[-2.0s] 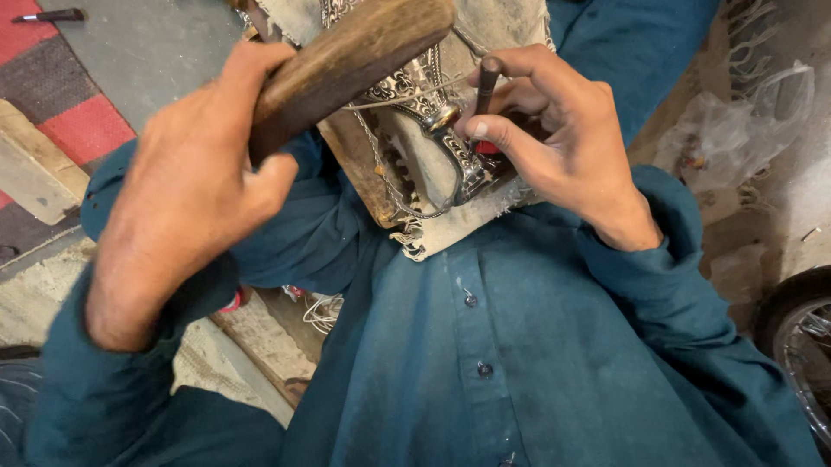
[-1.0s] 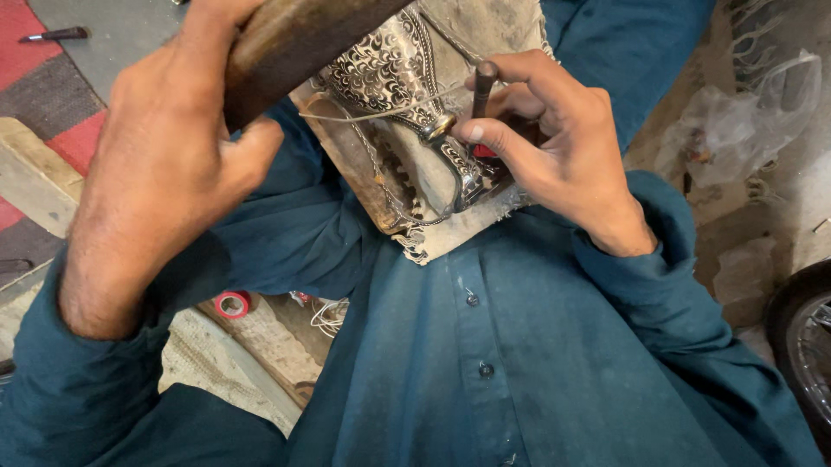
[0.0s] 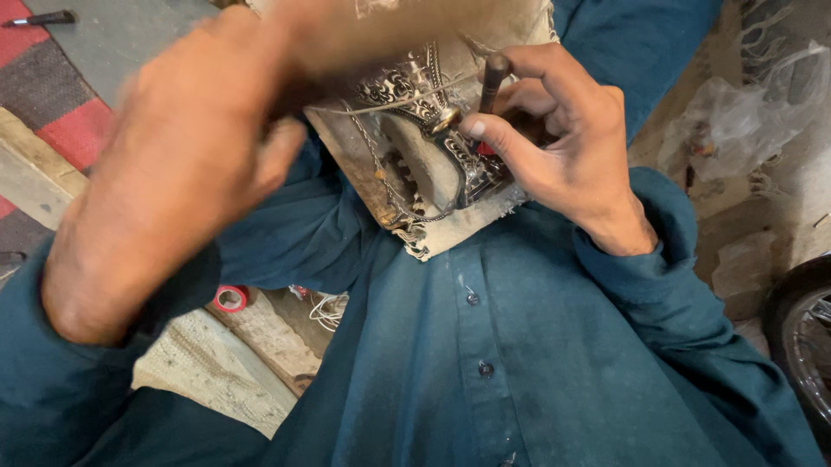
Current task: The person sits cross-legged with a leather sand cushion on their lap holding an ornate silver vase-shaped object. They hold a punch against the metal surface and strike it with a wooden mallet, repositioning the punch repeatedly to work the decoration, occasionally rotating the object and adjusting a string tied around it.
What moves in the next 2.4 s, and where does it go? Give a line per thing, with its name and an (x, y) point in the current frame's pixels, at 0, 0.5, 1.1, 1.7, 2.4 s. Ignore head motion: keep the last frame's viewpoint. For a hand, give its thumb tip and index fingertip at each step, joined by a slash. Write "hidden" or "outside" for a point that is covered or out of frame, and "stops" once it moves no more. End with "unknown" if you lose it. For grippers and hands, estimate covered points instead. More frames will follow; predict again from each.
wooden mallet stick: (325, 52) (325, 37) (318, 38) (293, 43) (219, 86)
metal punch: (491, 91) (488, 84) (480, 89) (475, 94) (618, 21)
left hand: (290, 107)/outside (275, 96)/outside (287, 94)/outside (275, 86)/outside (252, 177)/(226, 119)
right hand: (472, 123)/(499, 72) (473, 117)/(496, 69) (469, 119)/(489, 62) (467, 119)/(480, 62) (609, 39)/(628, 6)

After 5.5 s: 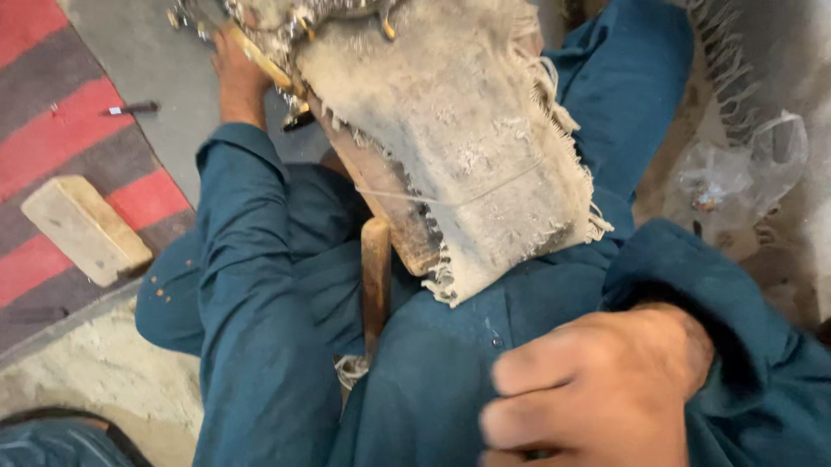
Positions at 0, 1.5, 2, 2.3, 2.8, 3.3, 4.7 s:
wooden mallet stick: (375, 285) (375, 285) (375, 285) (375, 285) (390, 349) (217, 297) (369, 151)
metal punch: hidden (563, 99) (566, 99) (576, 89) (545, 117) (540, 80) (512, 132)
ornate silver vase: (288, 26) (359, 10) (359, 10) (359, 10) hidden hidden hidden
ornate silver vase: hidden (375, 76) (406, 96) (398, 117) stops
thin string: (448, 204) (448, 204) (463, 150) (470, 137) (434, 155) stops
left hand: (304, 13)/outside (323, 85)/(433, 115) (381, 116)/(465, 114) (399, 207)/(421, 176) (398, 272)/(368, 235) (328, 295)/(297, 253) (352, 193)/(359, 95)
right hand: (532, 447)/(556, 424) (510, 107)/(538, 81) (519, 112)/(540, 94) (544, 96)/(561, 84) (548, 128)/(545, 96) (538, 108)/(526, 69) (505, 154)/(511, 108)

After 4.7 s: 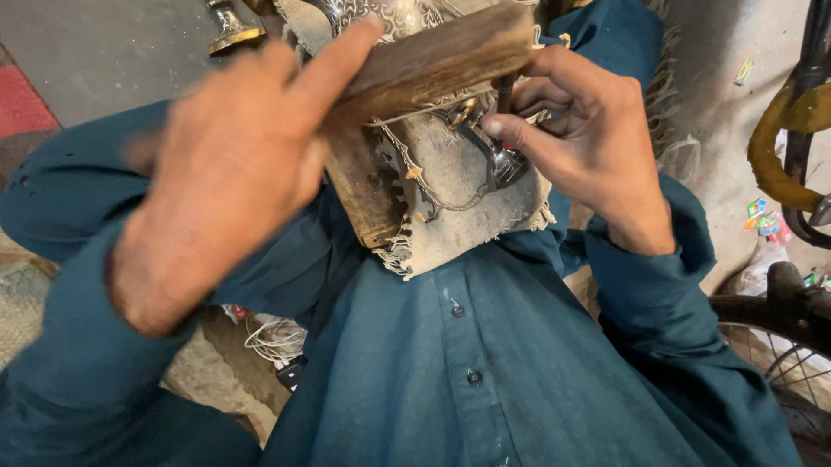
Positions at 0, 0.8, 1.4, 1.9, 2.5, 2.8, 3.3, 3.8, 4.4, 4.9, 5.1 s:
wooden mallet stick: (357, 88) (353, 67) (362, 69) (366, 76) (361, 65) (366, 19) (372, 40) (377, 22) outside outside outside
metal punch: (504, 101) (512, 86) (511, 93) (507, 93) (507, 90) (504, 86) (500, 84) (522, 71) (515, 84) (522, 72) (519, 74)
left hand: (320, 136)/(359, 14) (319, 137)/(324, 23) (319, 132)/(334, 24) (316, 117)/outside (322, 106)/outside (324, 103)/outside (317, 85)/outside (326, 107)/outside (325, 57)/outside (329, 43)/outside (323, 62)/outside
right hand: (491, 124)/(508, 75) (500, 117)/(510, 49) (494, 119)/(512, 72) (491, 119)/(508, 55) (494, 116)/(504, 49) (491, 114)/(504, 48) (495, 116)/(501, 56) (508, 101)/(520, 55) (500, 109)/(514, 61) (505, 99)/(517, 50) (501, 102)/(519, 57)

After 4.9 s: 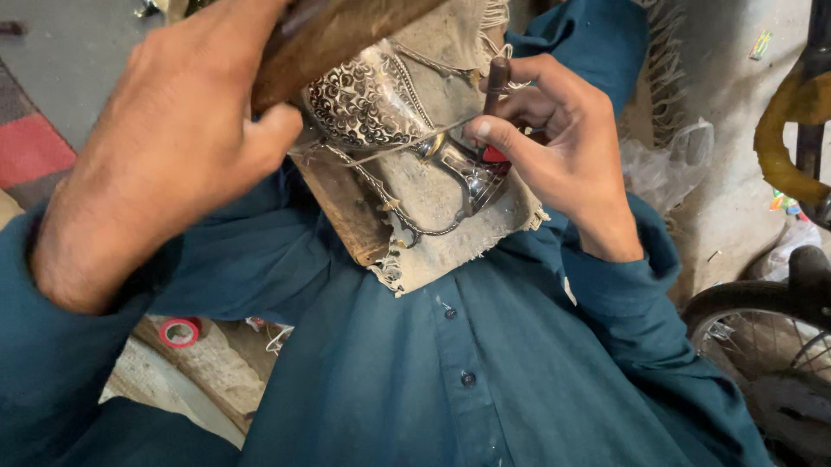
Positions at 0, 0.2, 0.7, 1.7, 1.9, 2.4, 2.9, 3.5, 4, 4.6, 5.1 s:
wooden mallet stick: (325, 42) (337, 59) (352, 50) (359, 26) (351, 36) (357, 13) (168, 154) (327, 102) (304, 116) (325, 102) (288, 78)
metal punch: (493, 96) (490, 98) (487, 101) (485, 99) (485, 97) (485, 98) (474, 101) (462, 104) stops
left hand: (290, 105)/outside (290, 117)/(320, 3) (311, 110)/(333, 6) (312, 97)/outside (310, 99)/outside (303, 86)/outside (338, 196)/(283, 126) (297, 178)/(286, 70) (265, 161)/(287, 67) (271, 149)/(291, 52) (274, 137)/(290, 34)
right hand: (478, 124)/(487, 75) (475, 127)/(489, 81) (473, 131)/(490, 85) (473, 125)/(484, 79) (474, 123)/(485, 77) (475, 124)/(481, 78) (470, 133)/(470, 82) (456, 133)/(462, 78) (458, 129)/(461, 73) (452, 131)/(469, 79) (454, 127)/(472, 77)

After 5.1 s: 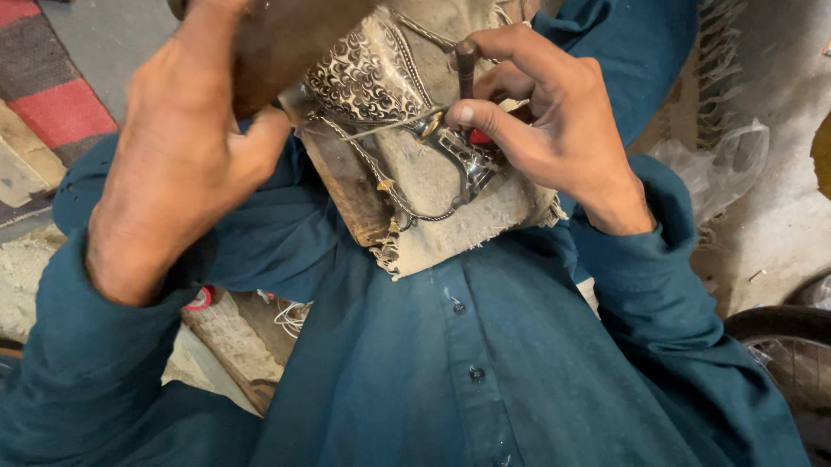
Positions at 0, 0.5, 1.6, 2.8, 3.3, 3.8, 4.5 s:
wooden mallet stick: (279, 45) (317, 58) (210, 89) (291, 176) (284, 191) (302, 177) (257, 190)
metal punch: (466, 83) (464, 83) (521, 45) (391, 113) (387, 103) (386, 119) (385, 130)
left hand: (268, 107)/outside (273, 105)/(282, 2) (249, 151)/(190, 60) (332, 212)/(286, 192) (310, 218)/(252, 201) (301, 217)/(254, 199) (296, 212)/(245, 192)
right hand: (458, 109)/(479, 55) (459, 107)/(475, 52) (492, 84)/(498, 23) (418, 128)/(373, 91) (428, 122)/(397, 93) (415, 137)/(366, 100) (417, 149)/(368, 119)

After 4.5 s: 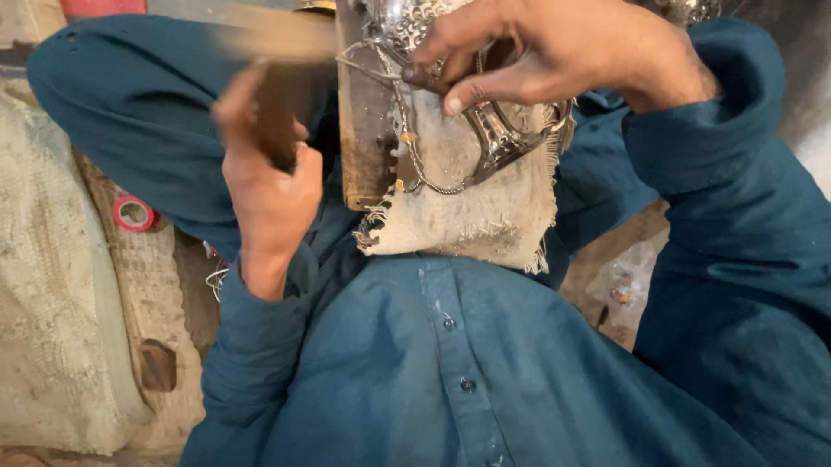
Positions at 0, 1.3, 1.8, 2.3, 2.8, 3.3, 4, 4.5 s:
wooden mallet stick: (282, 97) (277, 101) (307, 103) (331, 101) (260, 94) (334, 101) (325, 102) (338, 108)
metal punch: (432, 84) (442, 87) (441, 92) (437, 92) (438, 92) (440, 90) (441, 90) (444, 96)
left hand: (305, 144)/(274, 85) (320, 153)/(285, 110) (323, 158)/(281, 101) (315, 155)/(297, 81) (310, 145)/(296, 80) (306, 138)/(296, 80) (300, 145)/(293, 77) (313, 149)/(303, 75)
right hand: (453, 113)/(420, 70) (467, 116)/(439, 67) (463, 120)/(436, 72) (460, 120)/(431, 71) (462, 118)/(433, 69) (463, 120)/(432, 70) (462, 120)/(431, 67) (470, 128)/(440, 74)

